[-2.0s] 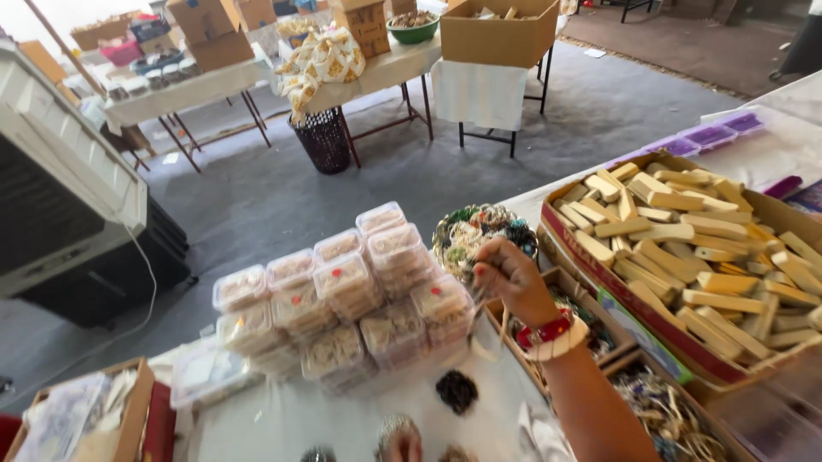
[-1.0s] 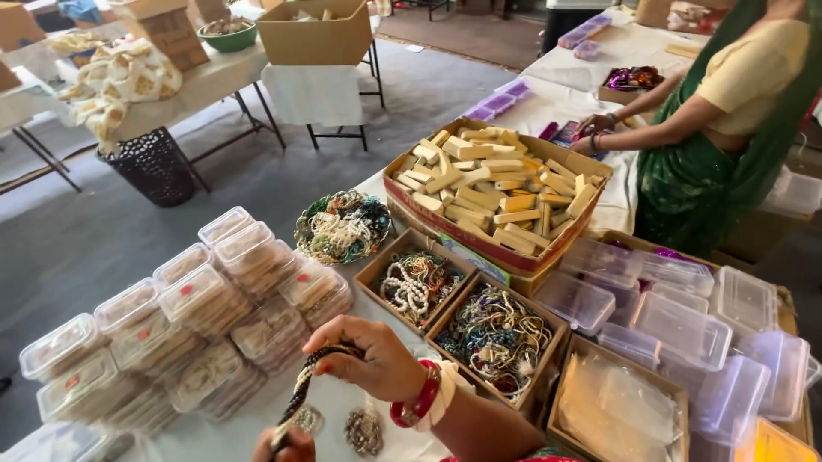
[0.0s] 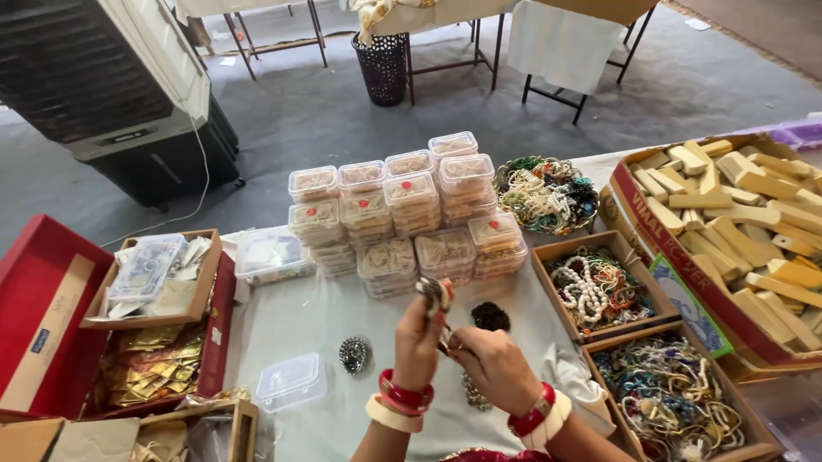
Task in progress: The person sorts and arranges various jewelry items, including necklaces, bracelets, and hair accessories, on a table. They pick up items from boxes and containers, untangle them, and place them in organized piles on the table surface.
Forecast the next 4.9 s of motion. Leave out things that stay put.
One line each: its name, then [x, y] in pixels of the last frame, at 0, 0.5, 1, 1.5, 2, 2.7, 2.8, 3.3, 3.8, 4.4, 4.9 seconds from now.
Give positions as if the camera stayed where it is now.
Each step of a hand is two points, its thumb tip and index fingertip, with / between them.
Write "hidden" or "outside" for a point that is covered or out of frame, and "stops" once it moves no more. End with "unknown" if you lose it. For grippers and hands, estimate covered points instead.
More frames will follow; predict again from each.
black and gold twisted necklace: [434, 308] [461, 350] [436, 334] [393, 342] [450, 385] [421, 402] [421, 404] [420, 399] [348, 397] [338, 405] [344, 412]
left hand: [438, 312]/[442, 291] [445, 332]/[469, 334] [425, 334]/[432, 315] [401, 350]/[386, 324] [451, 363]/[458, 369] [406, 383]/[394, 375] [403, 387]/[395, 376] [434, 403]/[421, 369] [375, 395]/[368, 384] [359, 400]/[351, 390] [423, 380]/[412, 365]
right hand: [455, 348]/[457, 344] [483, 316]/[474, 320] [450, 325]/[438, 306] [414, 369]/[402, 330] [444, 385]/[443, 336] [444, 395]/[434, 368] [446, 409]/[434, 379] [445, 412]/[434, 376] [483, 375]/[480, 357] [481, 377]/[483, 346] [491, 325]/[493, 300]

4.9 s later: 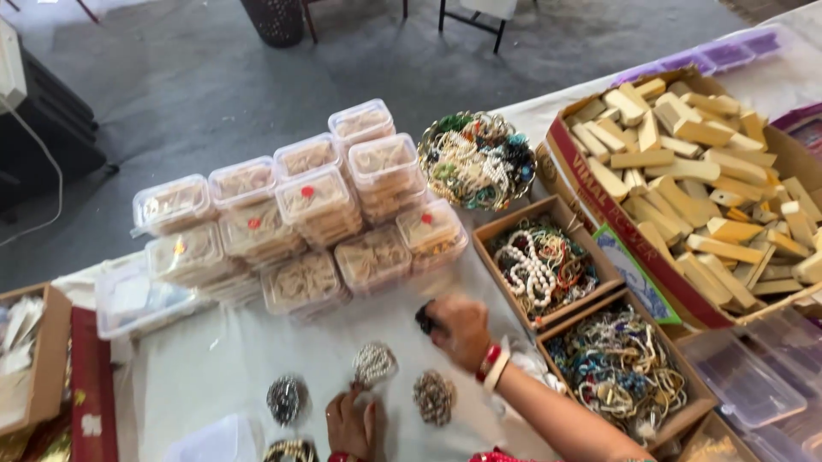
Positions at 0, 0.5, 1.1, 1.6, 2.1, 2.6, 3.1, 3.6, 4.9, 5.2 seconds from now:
white pearl and black bead necklace: hidden [506, 173] [486, 248] [413, 411] [376, 373] [374, 395] [409, 394] [396, 412] [431, 431] [436, 411]
left hand: [370, 404]/[355, 389] [364, 376]/[359, 381] [371, 368]/[371, 367] [399, 407]/[410, 394] [380, 350]/[375, 339] [356, 361]/[355, 335] [370, 381]/[376, 353] [352, 381]/[343, 378] outside outside/[435, 459]
right hand: [435, 336]/[433, 309] [505, 188]/[517, 173] [496, 246]/[489, 232] [416, 424]/[410, 391] [382, 423]/[375, 399] [381, 384]/[375, 358] [426, 348]/[422, 344] [411, 382]/[416, 382] [436, 378]/[438, 368] [441, 361]/[439, 350]

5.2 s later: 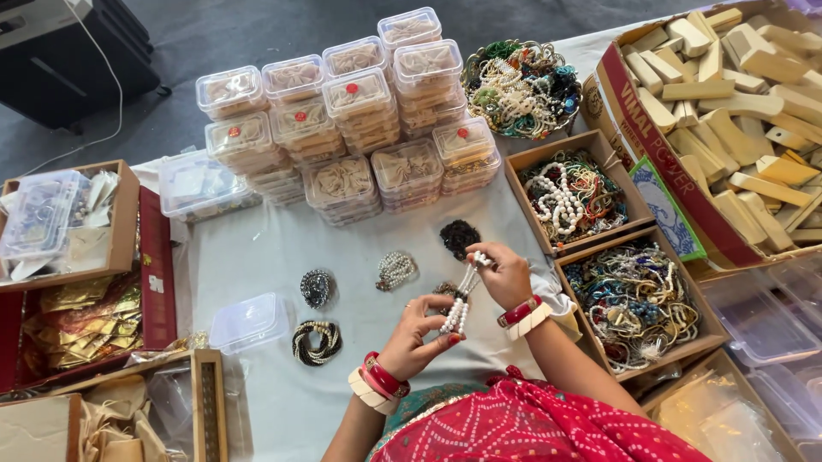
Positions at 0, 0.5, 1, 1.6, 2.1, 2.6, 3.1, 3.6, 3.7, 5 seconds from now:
white pearl and black bead necklace: [462, 296] [450, 297] [455, 297] [440, 299] [488, 289] [492, 284] [485, 283] [481, 280] [479, 281] [490, 283]
left hand: [456, 340]/[459, 331] [432, 313]/[428, 322] [446, 320]/[429, 314] [431, 305]/[425, 293] [474, 278]/[469, 269] [465, 276]/[468, 265] [469, 272]/[474, 262] [474, 306]/[465, 274] [471, 310]/[466, 283] unknown
right hand: [471, 259]/[470, 249] [473, 277]/[458, 263] [473, 265]/[464, 257] [447, 305]/[428, 288] [487, 282]/[481, 264] [506, 282]/[513, 256] [484, 291]/[496, 256] [481, 278]/[482, 251] [476, 282]/[477, 254] [521, 90]/[512, 84]

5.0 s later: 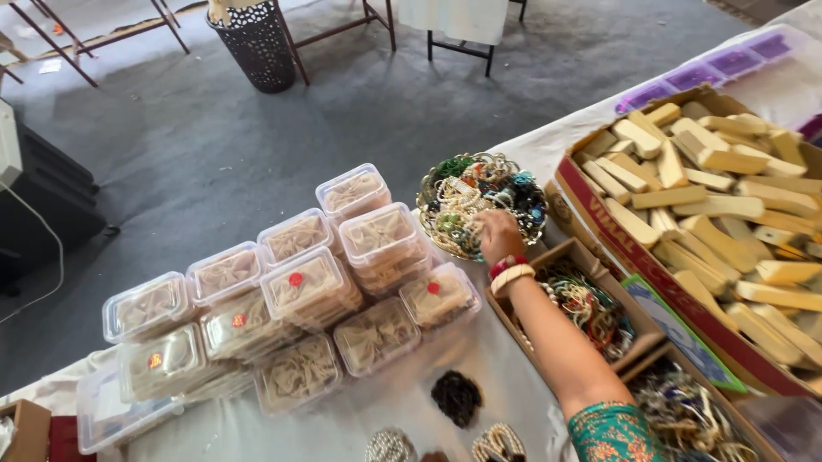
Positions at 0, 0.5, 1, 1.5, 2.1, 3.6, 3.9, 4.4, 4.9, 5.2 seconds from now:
gold and pearl multi-strand necklace: [478, 212] [469, 199] [507, 207] outside outside outside outside outside outside outside
right hand: [486, 223]/[476, 218] [468, 205]/[476, 198] [536, 180]/[543, 166] outside outside outside outside outside outside outside

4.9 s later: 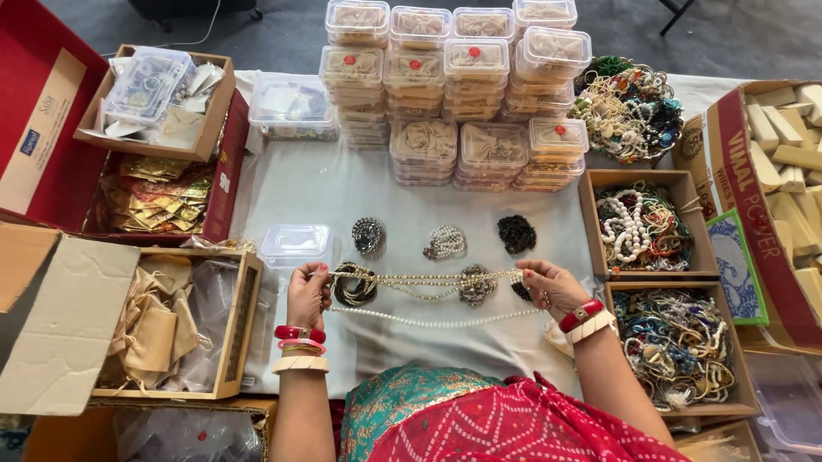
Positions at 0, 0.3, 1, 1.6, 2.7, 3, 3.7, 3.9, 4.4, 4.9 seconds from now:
gold and pearl multi-strand necklace: [426, 285] [426, 295] [432, 321] [413, 321] [423, 317] [446, 320] [432, 321] stops
left hand: [324, 267]/[320, 267] [325, 296]/[322, 292] [343, 334]/[340, 321] [344, 347]/[345, 327] [386, 308]/[380, 296] [439, 313]/[445, 303] [414, 349]/[422, 295] [410, 351]/[406, 288] [409, 344]/[411, 285] [412, 342]/[417, 289]
right hand: [528, 273]/[519, 265] [525, 308]/[517, 296] [539, 321]/[539, 312] [480, 301]/[472, 286] [462, 315]/[459, 303] [470, 320]/[466, 308] [447, 340]/[439, 299] [460, 341]/[454, 301] [443, 347]/[448, 290] [440, 344]/[427, 304]

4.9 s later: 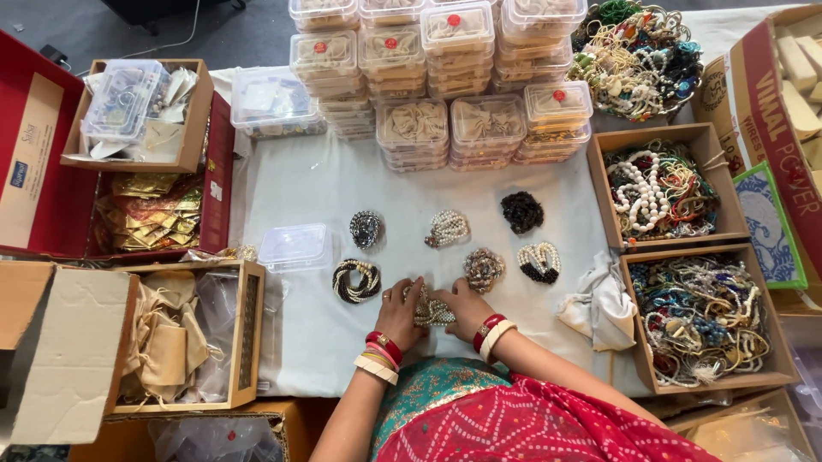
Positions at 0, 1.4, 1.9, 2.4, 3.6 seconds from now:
gold and pearl multi-strand necklace: [433, 309] [399, 327] [342, 321] [315, 327] [320, 301]
left hand: [422, 332]/[420, 279] [406, 341]/[405, 327] [357, 342]/[346, 318] [349, 334]/[348, 329] [347, 295]/[304, 283]
right hand: [449, 332]/[432, 294] [488, 319]/[484, 298] [488, 322]/[484, 307] [490, 320]/[486, 306] [470, 367]/[464, 365]

